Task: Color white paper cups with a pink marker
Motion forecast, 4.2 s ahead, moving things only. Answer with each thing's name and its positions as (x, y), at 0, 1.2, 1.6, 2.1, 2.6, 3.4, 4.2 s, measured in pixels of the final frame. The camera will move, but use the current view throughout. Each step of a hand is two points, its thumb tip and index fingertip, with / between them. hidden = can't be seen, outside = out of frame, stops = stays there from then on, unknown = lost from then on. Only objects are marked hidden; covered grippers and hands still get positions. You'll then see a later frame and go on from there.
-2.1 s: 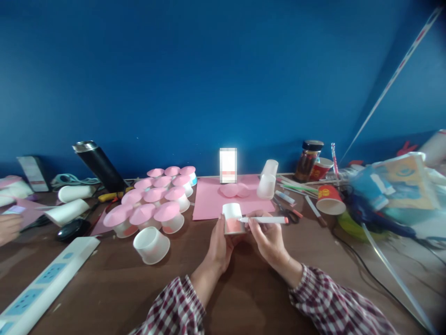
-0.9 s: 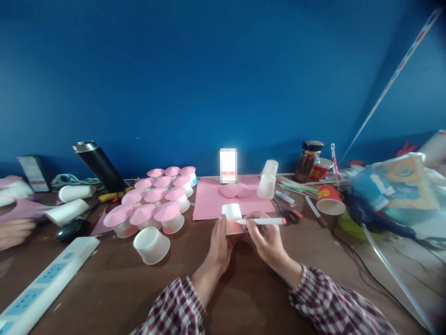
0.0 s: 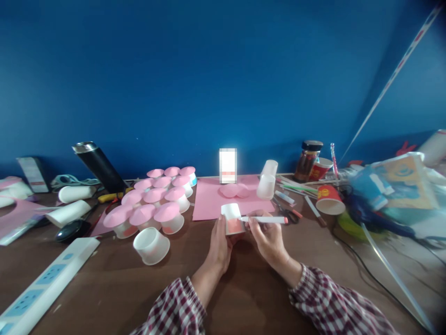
left hand: (225, 216)/(237, 215) (224, 214)/(237, 214) (224, 215)/(236, 215) (215, 211)/(227, 211) (215, 210)/(227, 210) (216, 212)/(230, 210) (215, 215)/(226, 211)
right hand: (249, 217)/(249, 222) (251, 219)/(250, 222) (250, 219)/(249, 222) (257, 209)/(258, 219) (255, 212)/(257, 217) (255, 212)/(258, 222) (255, 214)/(257, 223)

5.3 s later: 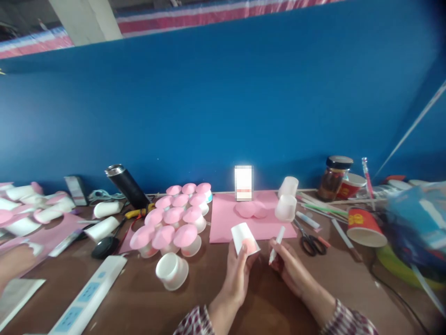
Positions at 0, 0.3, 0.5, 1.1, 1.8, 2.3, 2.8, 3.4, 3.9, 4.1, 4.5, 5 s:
pink marker with white barrel: (277, 245) (276, 246) (276, 246) (275, 247) (275, 247) (275, 247) (275, 248) (279, 227) (271, 242) (269, 244) stops
left hand: (243, 244)/(246, 237) (236, 240)/(247, 242) (235, 239)/(246, 238) (238, 239)/(250, 241) (237, 239)/(247, 240) (234, 232)/(244, 231) (232, 233)/(245, 235) (233, 234)/(245, 235) (229, 233)/(240, 232) (231, 234)/(242, 232) stops
right hand: (270, 242)/(273, 253) (270, 243)/(274, 255) (270, 242)/(272, 254) (270, 242)/(271, 253) (268, 243)/(271, 254) (268, 243)/(271, 254) (269, 244)/(269, 247) (267, 227)/(267, 225) (261, 237)/(259, 228) (260, 239)/(257, 227) (259, 239)/(256, 228) (258, 240)/(254, 232)

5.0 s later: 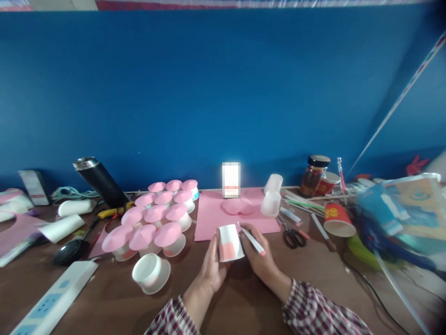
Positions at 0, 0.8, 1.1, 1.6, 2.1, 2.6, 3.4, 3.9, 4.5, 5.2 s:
pink marker with white barrel: (252, 240) (251, 241) (251, 242) (268, 235) (265, 239) (263, 238) (262, 238) stops
right hand: (243, 235)/(240, 227) (242, 237)/(239, 227) (242, 237)/(239, 228) (253, 231)/(249, 229) (250, 238)/(249, 239) (249, 237)/(248, 239) (248, 237)/(247, 239) (248, 238)/(247, 239) (247, 238)/(247, 240) (245, 241)/(247, 243)

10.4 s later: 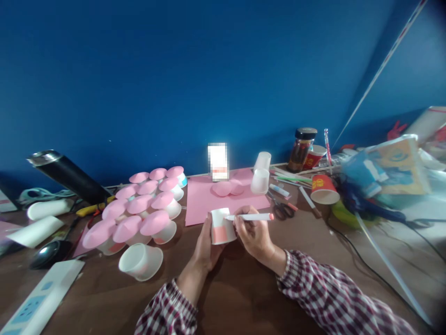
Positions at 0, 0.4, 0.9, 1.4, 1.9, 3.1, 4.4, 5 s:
white paper cup with pink patch: (222, 226) (222, 226) (221, 226) (223, 227) (222, 226) (221, 225) (221, 225) (219, 218)
right hand: (236, 218)/(236, 219) (237, 216)/(237, 218) (240, 213)/(240, 217) (240, 213)/(239, 216) (238, 216)/(238, 218) (237, 217)/(238, 220) (238, 217)/(238, 219) (244, 211)/(243, 214)

